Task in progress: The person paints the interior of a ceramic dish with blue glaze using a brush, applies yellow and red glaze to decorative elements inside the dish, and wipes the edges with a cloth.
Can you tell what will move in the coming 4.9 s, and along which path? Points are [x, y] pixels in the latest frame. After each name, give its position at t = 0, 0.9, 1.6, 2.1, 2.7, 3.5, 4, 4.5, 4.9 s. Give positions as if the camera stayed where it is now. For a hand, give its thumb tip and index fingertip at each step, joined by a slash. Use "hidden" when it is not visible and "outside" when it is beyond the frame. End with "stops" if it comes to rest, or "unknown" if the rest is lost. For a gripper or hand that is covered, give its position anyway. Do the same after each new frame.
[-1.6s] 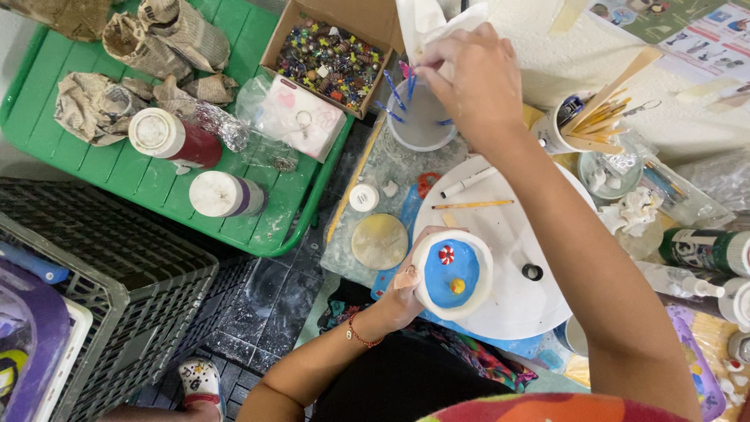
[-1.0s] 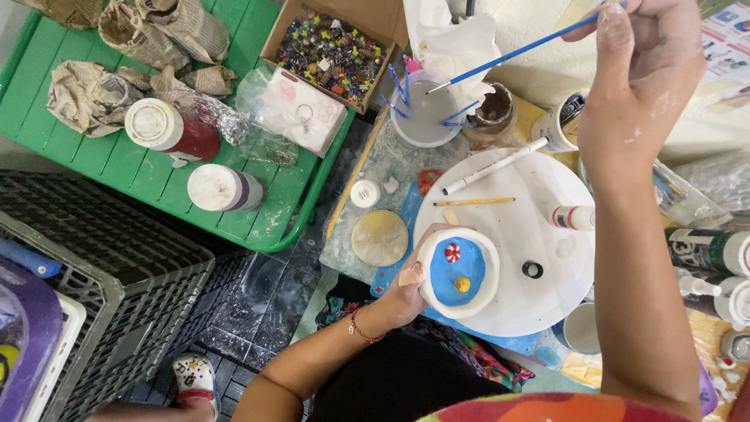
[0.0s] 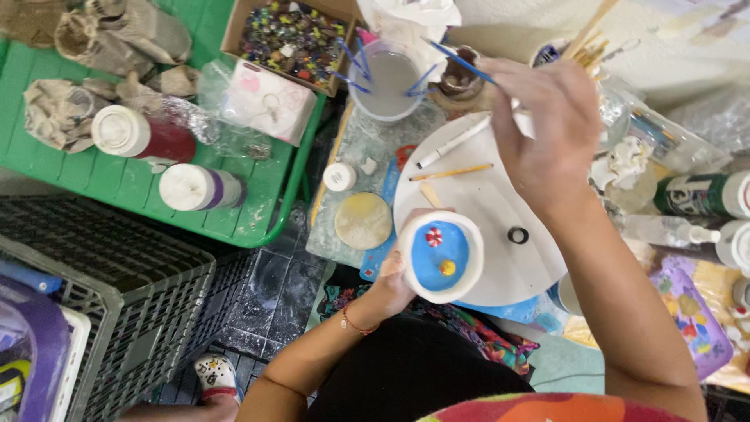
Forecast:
thin blue paintbrush: [478, 73] [637, 215] [642, 194] [654, 198] [632, 191] [636, 286] [560, 276] stops
left hand: [402, 254]/[445, 217] [420, 253]/[460, 221] [414, 250]/[448, 221] [411, 250]/[445, 219] [413, 250]/[447, 221] [417, 248]/[451, 217] [426, 252]/[450, 221] [413, 234]/[449, 213] [401, 235]/[436, 221]
right hand: [502, 78]/[510, 78] [652, 220]/[661, 216] [646, 191]/[655, 191] [674, 190]/[679, 193] [639, 194]/[650, 194] [698, 319]/[694, 311] [586, 293]/[585, 290] [592, 286]/[575, 282] [594, 288]/[576, 282]

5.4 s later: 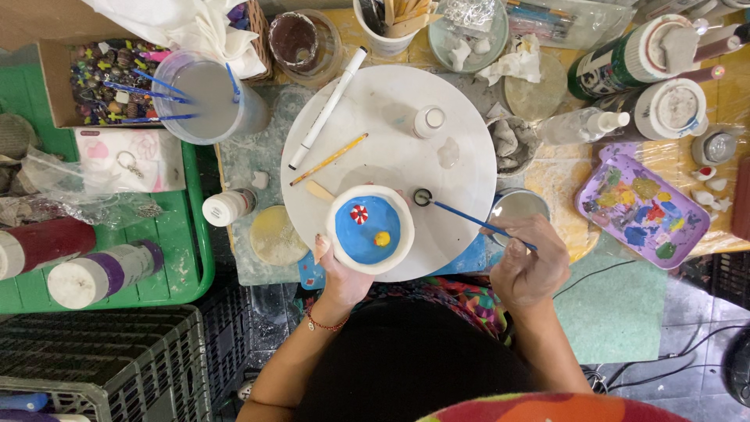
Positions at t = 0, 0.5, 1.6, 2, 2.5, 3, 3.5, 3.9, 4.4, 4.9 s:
white ceramic dish with blue interior: [369, 230] [371, 228] [372, 233] [385, 257] [403, 274] [403, 275] [404, 275] [405, 267] stops
thin blue paintbrush: [480, 223] [482, 219] [544, 216] [540, 240] [527, 284] [525, 284] [524, 279] [536, 299] [522, 306] [523, 306]
left hand: [316, 233]/[372, 188] [318, 231]/[374, 189] [322, 235]/[378, 191] [339, 269]/[393, 208] [360, 289]/[415, 221] [359, 291]/[415, 220] [359, 288]/[415, 221] [375, 289]/[413, 217] [391, 289]/[409, 213] [386, 282]/[411, 212]
right hand: [509, 232]/[512, 222] [511, 228]/[517, 220] [625, 212]/[607, 219] [630, 235]/[613, 236] [613, 302]/[610, 283] [613, 302]/[614, 282] [604, 297]/[605, 275] [622, 333]/[628, 308] [594, 345]/[608, 322] [598, 347]/[613, 320]

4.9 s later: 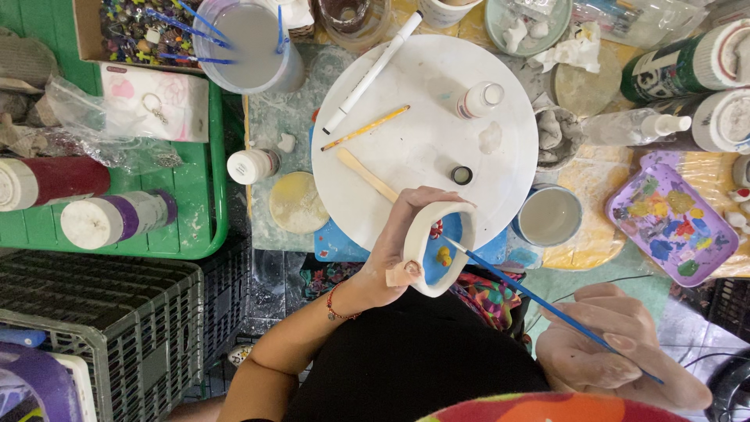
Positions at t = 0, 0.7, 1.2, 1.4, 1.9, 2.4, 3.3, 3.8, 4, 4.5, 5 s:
white ceramic dish with blue interior: [439, 249] [437, 258] [437, 259] [434, 259] [427, 253] [404, 232] [392, 223] [395, 220] [397, 221] [398, 224] [403, 225]
thin blue paintbrush: [553, 309] [551, 303] [552, 307] [564, 307] [634, 273] [614, 172] [589, 137] [569, 188] [567, 193] [592, 221] [602, 184]
small black bottle cap: [462, 175] [462, 175] [462, 175] [462, 175] [462, 175] [462, 175] [462, 175] [464, 182] [475, 192] [499, 217] [516, 167]
left hand: [421, 266]/[448, 197] [398, 252]/[453, 207] [393, 251]/[456, 210] [390, 248]/[453, 207] [380, 250]/[442, 206] [357, 219]/[417, 187] [342, 213]/[402, 181] [348, 215]/[390, 203] [351, 216]/[391, 204] [353, 218]/[395, 205] [356, 219]/[396, 210]
right hand: [633, 363]/[650, 336] [639, 356]/[648, 331] [636, 360]/[643, 333] [664, 361]/[669, 328] [728, 317]/[695, 297] [692, 207]/[687, 196] [478, 139]/[518, 82] [457, 185]/[470, 155] [466, 193]/[482, 172] [499, 217]/[517, 208] [516, 189]/[525, 159]

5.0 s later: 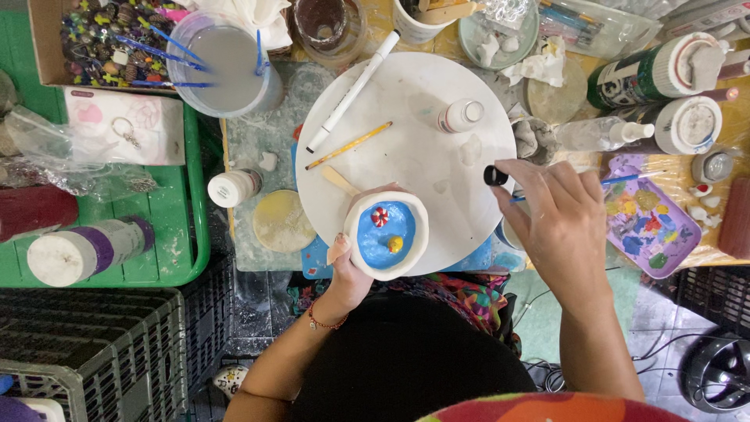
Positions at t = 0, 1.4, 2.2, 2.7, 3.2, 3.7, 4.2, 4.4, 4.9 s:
white ceramic dish with blue interior: [388, 234] [388, 237] [418, 251] [427, 263] [430, 265] [431, 264] [430, 261] stops
thin blue paintbrush: [574, 188] [528, 207] [549, 265] [535, 263] [532, 285] [534, 300] [531, 317] [521, 316] [516, 315]
small black bottle cap: [495, 175] [456, 208] stops
left hand: [342, 232]/[381, 219] [339, 231]/[385, 219] [352, 237]/[402, 209] [375, 249]/[440, 213] [380, 249]/[440, 218] [392, 261]/[439, 214] [398, 265]/[437, 210] [399, 266]/[434, 207] [398, 261]/[431, 205]
right hand: [495, 195]/[502, 168] [575, 232]/[550, 205] [625, 277]/[593, 267] [604, 245]/[568, 268] [601, 298]/[583, 285] [603, 321]/[592, 295] [559, 319]/[557, 313] [535, 328]/[556, 322] [538, 321]/[551, 323]

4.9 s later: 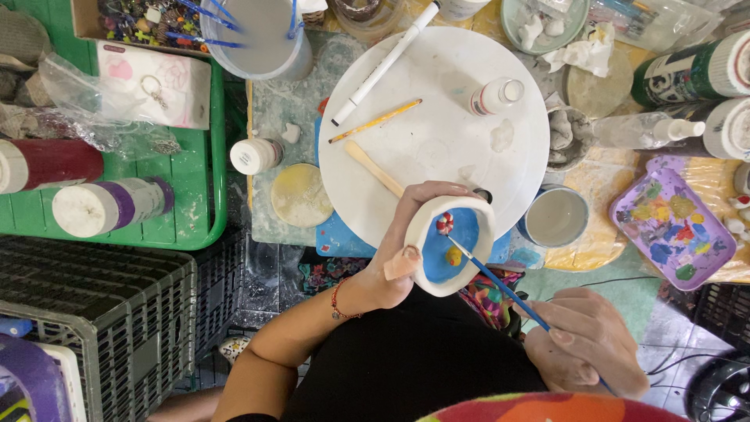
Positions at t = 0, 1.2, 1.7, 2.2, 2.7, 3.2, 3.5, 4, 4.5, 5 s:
white ceramic dish with blue interior: [450, 246] [441, 245] [425, 232] [425, 229] [424, 227] [443, 253] stops
thin blue paintbrush: [533, 314] [591, 291] [564, 190] [564, 188] [579, 191] [574, 290] [562, 311] [555, 314] stops
left hand: [418, 245]/[456, 192] [394, 224]/[447, 195] [383, 214]/[416, 207] [386, 210]/[420, 195] [385, 208]/[419, 189] [383, 222]/[436, 203] [391, 229]/[459, 209] [389, 235]/[462, 208] [385, 224]/[460, 209] [388, 219]/[461, 211]
right hand: [557, 322]/[571, 326] [674, 331]/[638, 302] [596, 187]/[587, 188] [598, 178]/[581, 182] [652, 185]/[615, 189] [665, 314]/[625, 289] [640, 356]/[615, 317] [620, 346]/[598, 320] [606, 338]/[591, 313] [607, 337]/[605, 324]

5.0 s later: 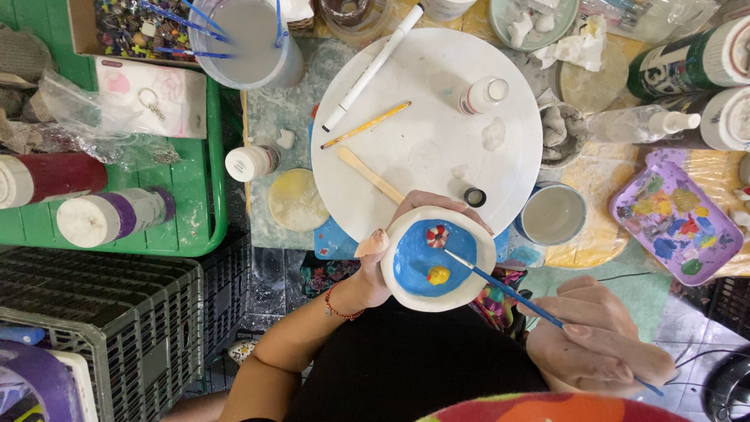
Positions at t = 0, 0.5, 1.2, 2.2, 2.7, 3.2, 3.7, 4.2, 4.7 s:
thin blue paintbrush: [551, 319] [549, 322] [550, 317] [558, 313] [551, 322] [560, 318] [565, 298] [569, 294] [555, 295]
left hand: [382, 223]/[457, 213] [382, 223]/[457, 209] [378, 226]/[455, 211] [386, 230]/[456, 213] [389, 244]/[459, 209] [404, 255]/[464, 212] [408, 257]/[461, 209] [411, 262]/[465, 210] [392, 228]/[459, 206]
right hand: [605, 338]/[605, 325] [564, 332]/[585, 332] [584, 326]/[587, 320] [638, 358]/[618, 319] [618, 359]/[599, 323] [632, 361]/[614, 321] [633, 330]/[614, 296] [639, 324]/[619, 292] [628, 324]/[612, 293]

